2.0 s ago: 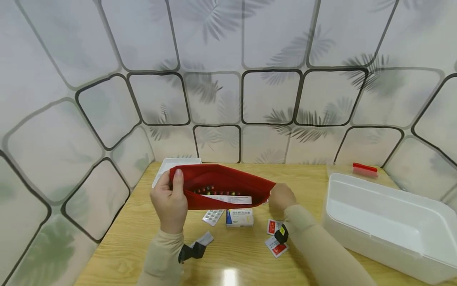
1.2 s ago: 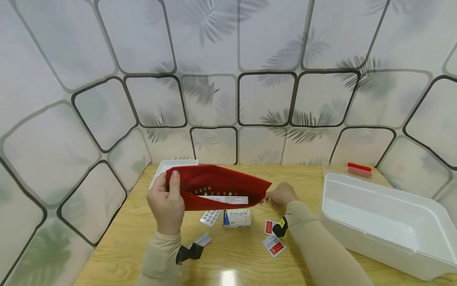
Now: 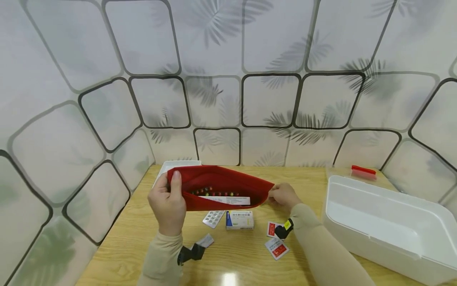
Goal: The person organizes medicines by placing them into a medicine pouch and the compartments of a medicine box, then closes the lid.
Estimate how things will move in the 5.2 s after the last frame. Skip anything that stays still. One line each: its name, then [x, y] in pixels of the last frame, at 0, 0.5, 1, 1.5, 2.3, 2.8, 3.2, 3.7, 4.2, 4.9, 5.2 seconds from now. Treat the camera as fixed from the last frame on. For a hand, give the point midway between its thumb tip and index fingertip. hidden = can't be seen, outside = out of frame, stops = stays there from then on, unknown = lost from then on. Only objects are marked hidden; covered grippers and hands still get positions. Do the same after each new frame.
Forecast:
red zippered pouch: [218, 186] [217, 185] [221, 186] [223, 185] [225, 184] [227, 186] [230, 188] [229, 187] [219, 182] [206, 180] [206, 180]
blister pack of orange and dark green capsules: [263, 186] [263, 165] [265, 160] [260, 165] [239, 191] [237, 195] [238, 194] [236, 194] [227, 186] [215, 182] [216, 183]
left hand: [180, 171] [178, 171] [184, 172] [189, 172] [192, 174] [198, 177] [202, 178] [196, 176] [180, 171] [167, 169] [168, 169]
right hand: [269, 196] [270, 171] [275, 168] [270, 176] [251, 193] [248, 196] [250, 195] [248, 193] [263, 181] [283, 186] [269, 201]

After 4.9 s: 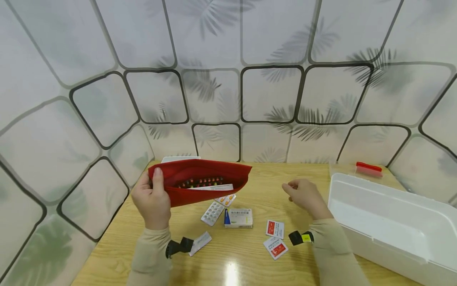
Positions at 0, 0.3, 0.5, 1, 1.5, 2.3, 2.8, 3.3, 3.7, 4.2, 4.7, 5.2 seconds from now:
red zippered pouch: [201, 179] [202, 179] [202, 179] [203, 179] [204, 179] [203, 179] [204, 178] [211, 181] [217, 184] [206, 187] [205, 189] [208, 190]
blister pack of orange and dark green capsules: [211, 181] [212, 182] [212, 182] [213, 182] [214, 183] [214, 182] [214, 182] [220, 187] [225, 191] hidden hidden hidden
white and blue medicine carton: [239, 218] [239, 218] [239, 218] [238, 217] [238, 219] [246, 207] [262, 185] [270, 161] [256, 165] [228, 191] [228, 193] [228, 196]
left hand: [161, 168] [162, 168] [162, 169] [163, 169] [164, 169] [164, 168] [163, 168] [172, 168] [181, 172] [187, 173] [194, 174] [202, 176]
right hand: [284, 185] [268, 200] [262, 206] [245, 215] [244, 217] [256, 200] [273, 179] [283, 163] [273, 167] [242, 187] [240, 189] [233, 197]

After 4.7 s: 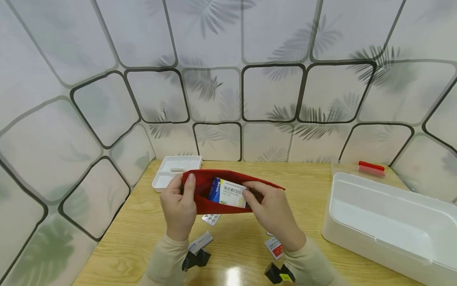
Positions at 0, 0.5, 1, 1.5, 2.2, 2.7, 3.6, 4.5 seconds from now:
red zippered pouch: [206, 189] [209, 191] [207, 187] [205, 184] [214, 186] [223, 189] [233, 192] [242, 192]
white and blue medicine carton: [228, 193] [228, 197] [230, 192] [229, 186] [235, 191] [245, 193] [256, 189] [247, 176]
left hand: [195, 174] [203, 176] [186, 170] [177, 167] [184, 167] [197, 172] [212, 185] [196, 171]
right hand: [241, 189] [234, 197] [245, 188] [268, 170] [264, 171] [277, 165] [292, 159] [278, 169]

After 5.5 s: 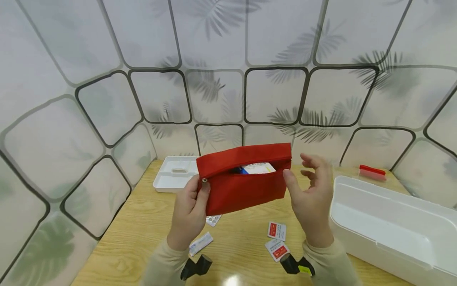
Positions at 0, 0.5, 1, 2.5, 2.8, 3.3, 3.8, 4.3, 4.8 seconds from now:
red zippered pouch: [244, 183] [259, 180] [262, 183] [250, 187] [250, 186] [248, 186] [245, 187] [242, 185] [242, 188]
white and blue medicine carton: [257, 169] [274, 175] [280, 179] [280, 180] [281, 179] hidden hidden hidden hidden
left hand: [213, 180] [233, 191] [239, 199] [216, 194] [214, 192] [205, 189] [196, 186] [187, 182] [180, 186]
right hand: [290, 165] [236, 206] [239, 205] [257, 200] [260, 197] [279, 186] [295, 180] [310, 173] [315, 172]

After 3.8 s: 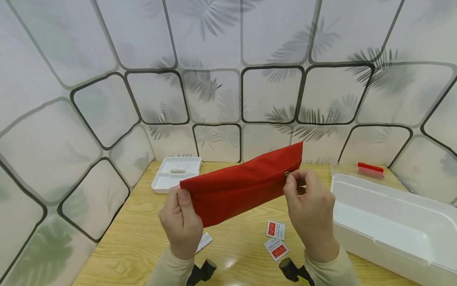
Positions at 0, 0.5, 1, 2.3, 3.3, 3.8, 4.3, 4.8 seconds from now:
red zippered pouch: [241, 186] [239, 185] [238, 187] [251, 188] [237, 190] [227, 196] [224, 198] [227, 200]
left hand: [192, 186] [184, 182] [177, 187] [198, 183] [198, 177] [188, 183] [186, 186] [188, 187]
right hand: [291, 178] [306, 171] [311, 170] [302, 164] [298, 178] [419, 194] unknown

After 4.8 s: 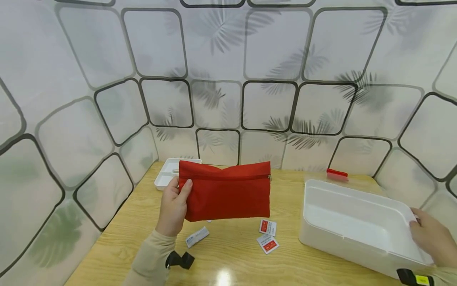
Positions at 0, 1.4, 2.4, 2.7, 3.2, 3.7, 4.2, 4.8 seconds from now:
red zippered pouch: [226, 192] [254, 181] [319, 194] [323, 200] [332, 208] [328, 215] [328, 220] [326, 221]
white plastic medicine box with red-latched clear lid: hidden [337, 222] [333, 236] stops
left hand: [193, 179] [219, 169] [276, 190] [285, 193] [290, 193] [292, 210] [295, 214] [296, 219]

